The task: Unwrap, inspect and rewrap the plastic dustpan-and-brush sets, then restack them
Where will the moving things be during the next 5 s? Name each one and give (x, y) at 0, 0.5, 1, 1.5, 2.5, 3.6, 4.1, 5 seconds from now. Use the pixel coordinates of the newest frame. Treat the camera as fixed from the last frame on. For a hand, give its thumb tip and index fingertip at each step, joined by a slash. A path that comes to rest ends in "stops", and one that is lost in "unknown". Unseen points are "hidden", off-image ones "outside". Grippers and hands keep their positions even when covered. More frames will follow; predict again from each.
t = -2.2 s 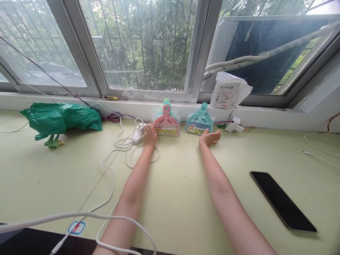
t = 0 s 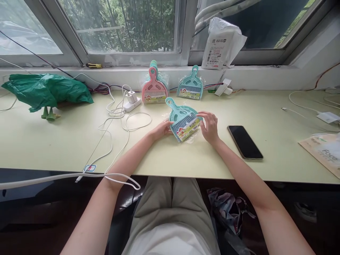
teal plastic dustpan: (183, 122) (183, 117) (188, 120) (187, 126) (193, 119) (176, 118) (183, 126) (185, 137)
teal hand brush with blue bristles: (182, 119) (181, 115) (186, 118) (185, 124) (190, 117) (174, 116) (182, 124) (186, 130)
colorful paper label card: (189, 129) (191, 123) (196, 123) (195, 127) (199, 122) (196, 121) (229, 118) (229, 118)
clear plastic wrapper: (184, 123) (183, 117) (187, 120) (177, 122) (109, 111) (118, 113) stops
left hand: (174, 123)/(176, 121) (173, 123)/(176, 115) (172, 118)/(176, 122) (166, 112)/(169, 111) (103, 108)/(91, 101) (164, 117)/(166, 115) (170, 118)/(170, 117) (179, 122)/(180, 124)
right hand: (199, 122)/(196, 119) (194, 120)/(194, 120) (197, 120)/(199, 116) (197, 122)/(197, 117) (202, 119)/(204, 115) (201, 118)/(199, 122) (217, 115)/(213, 116) (190, 123)/(191, 129)

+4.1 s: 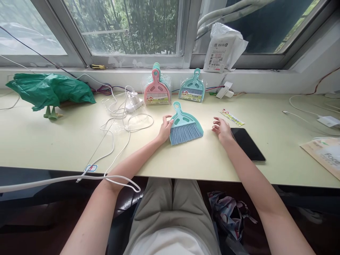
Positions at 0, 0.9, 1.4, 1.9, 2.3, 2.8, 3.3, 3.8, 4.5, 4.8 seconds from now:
teal plastic dustpan: (185, 127) (187, 138) (176, 126) (174, 129) (174, 129) (175, 129) (177, 129) (192, 130) (203, 139) (203, 139)
teal hand brush with blue bristles: (184, 125) (187, 132) (221, 119) (206, 131) (208, 131) (205, 132) (207, 136) (198, 133) (200, 137) (201, 138)
left hand: (172, 120)/(172, 118) (181, 123)/(182, 126) (164, 119)/(166, 118) (158, 112)/(161, 117) (152, 109)/(155, 115) (161, 117)/(161, 122) (163, 123)/(162, 127) (186, 138)/(180, 143) (180, 135)/(186, 128) (182, 135)/(186, 128)
right hand: (219, 117)/(215, 118) (192, 125)/(192, 131) (222, 113)/(219, 116) (217, 118)/(214, 121) (242, 113)/(239, 117) (209, 121)/(211, 123) (204, 130)/(207, 130) (197, 129)/(199, 128) (193, 132)/(193, 130) (194, 133)/(194, 132)

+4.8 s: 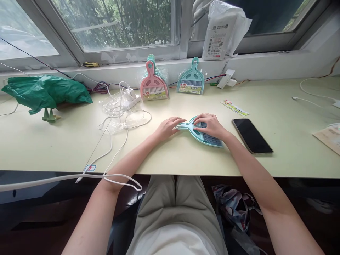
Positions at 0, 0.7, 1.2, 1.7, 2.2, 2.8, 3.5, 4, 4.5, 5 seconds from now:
teal plastic dustpan: (204, 132) (203, 130) (202, 129) (194, 140) (185, 133) (183, 117) (176, 112) (174, 112) (177, 112) (180, 115)
teal hand brush with blue bristles: (201, 132) (200, 130) (200, 129) (193, 138) (184, 130) (182, 116) (176, 110) (173, 110) (176, 110) (180, 112)
colorful paper label card: (235, 108) (235, 108) (235, 108) (235, 108) (235, 108) (235, 108) (214, 114) (208, 114) (204, 114) (180, 133)
left hand: (181, 130)/(185, 122) (178, 129)/(185, 128) (178, 130)/(183, 129) (177, 124)/(180, 124) (170, 109)/(169, 105) (175, 116)/(174, 113) (168, 111)/(168, 109) (165, 110)/(165, 107) (170, 114)/(167, 108) (173, 115)/(173, 109)
right hand: (194, 127)/(194, 126) (192, 128)/(192, 127) (192, 129)/(192, 128) (191, 125)/(192, 124) (194, 123)/(191, 124) (208, 108)/(209, 105) (202, 112)/(201, 113) (212, 115)/(213, 112) (205, 106)/(205, 105) (185, 121)/(185, 118)

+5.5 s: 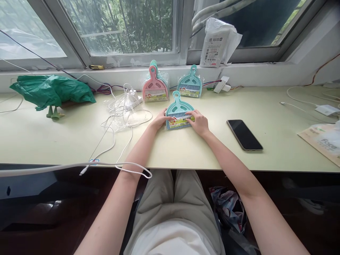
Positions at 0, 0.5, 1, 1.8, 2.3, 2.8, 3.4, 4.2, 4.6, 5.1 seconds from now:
teal plastic dustpan: (179, 115) (180, 108) (183, 108) (184, 108) (188, 107) (188, 107) (184, 115) (183, 117) (184, 113) (185, 107)
teal hand brush with blue bristles: (178, 113) (179, 106) (182, 106) (183, 106) (187, 105) (186, 105) (181, 114) (181, 115) (181, 110) (182, 104)
colorful paper label card: (180, 123) (183, 114) (186, 114) (187, 114) (190, 112) (190, 112) (189, 117) (185, 120) (186, 117) (189, 113)
clear plastic wrapper: (121, 112) (121, 112) (121, 112) (121, 112) (121, 112) (149, 99) (155, 109) (161, 106) (164, 93) (169, 88)
left hand: (175, 120)/(173, 110) (174, 114)/(170, 105) (176, 113)/(173, 105) (177, 114)/(174, 106) (149, 106)/(145, 94) (153, 112)/(155, 100) (160, 117)/(165, 108) (169, 114)/(177, 106) (174, 105)/(177, 95) (162, 97)/(146, 95)
right hand: (187, 119)/(186, 115) (191, 112)/(194, 108) (188, 115)/(187, 113) (187, 114)/(188, 113) (191, 113)/(192, 112) (190, 113)/(192, 112) (191, 118)/(190, 115) (186, 119)/(186, 117) (187, 118)/(186, 115) (191, 114)/(190, 110)

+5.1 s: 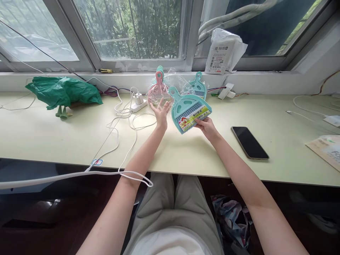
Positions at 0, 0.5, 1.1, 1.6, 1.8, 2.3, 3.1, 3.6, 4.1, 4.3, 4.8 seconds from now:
teal plastic dustpan: (189, 112) (192, 109) (192, 109) (195, 108) (194, 108) (194, 109) (195, 109) (193, 108) (198, 104) (199, 103) (195, 106)
teal hand brush with blue bristles: (187, 109) (190, 106) (191, 106) (193, 105) (193, 105) (193, 106) (194, 107) (192, 106) (197, 102) (198, 101) (194, 104)
colorful paper label card: (193, 118) (195, 115) (197, 115) (198, 115) (198, 115) (198, 117) (195, 120) (195, 117) (201, 111) (203, 111) (198, 113)
clear plastic wrapper: (174, 93) (183, 95) (183, 96) (184, 95) (184, 95) (186, 96) (192, 98) (191, 100) (196, 100) (198, 103) (195, 106)
left hand: (167, 101)/(152, 99) (184, 111)/(184, 105) (189, 122)/(188, 112) (190, 117)/(190, 113) (190, 119)/(189, 114) (191, 123)/(192, 119) (190, 119)/(190, 114) (188, 118)/(188, 112) (197, 128)/(202, 123) (191, 117)/(195, 111) (187, 117)/(188, 113)
right hand: (195, 118)/(194, 115) (196, 117)/(197, 114) (196, 116)/(198, 113) (198, 116)/(201, 113) (197, 116)/(200, 113) (198, 116)/(200, 113) (206, 111)/(204, 112) (205, 111)/(201, 111) (198, 116)/(203, 107) (199, 116)/(203, 108) (196, 118)/(200, 111)

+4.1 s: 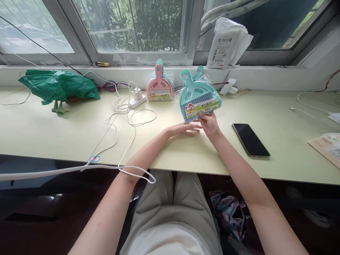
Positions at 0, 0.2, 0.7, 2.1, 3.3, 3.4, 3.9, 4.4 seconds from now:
teal plastic dustpan: (199, 100) (200, 99) (196, 102) (183, 106) (193, 105) (196, 104) (192, 102) (192, 105)
teal hand brush with blue bristles: (198, 98) (199, 97) (194, 100) (182, 103) (193, 103) (196, 102) (192, 99) (192, 103)
colorful paper label card: (202, 108) (203, 108) (199, 110) (186, 112) (192, 112) (195, 111) (190, 111) (192, 115)
clear plastic wrapper: (197, 95) (199, 98) (196, 101) (183, 106) (193, 105) (196, 104) (192, 102) (192, 104)
left hand: (197, 124)/(202, 120) (191, 113)/(195, 108) (187, 114)/(188, 109) (174, 113)/(179, 112) (180, 108)/(180, 100) (183, 111)/(183, 102) (178, 109)/(175, 98) (182, 113)/(180, 104)
right hand: (199, 112)/(203, 103) (199, 112)/(204, 104) (197, 114)/(200, 107) (202, 110)/(200, 111) (207, 113)/(209, 106) (209, 113)/(212, 106) (206, 111)/(209, 106) (202, 111)/(208, 105)

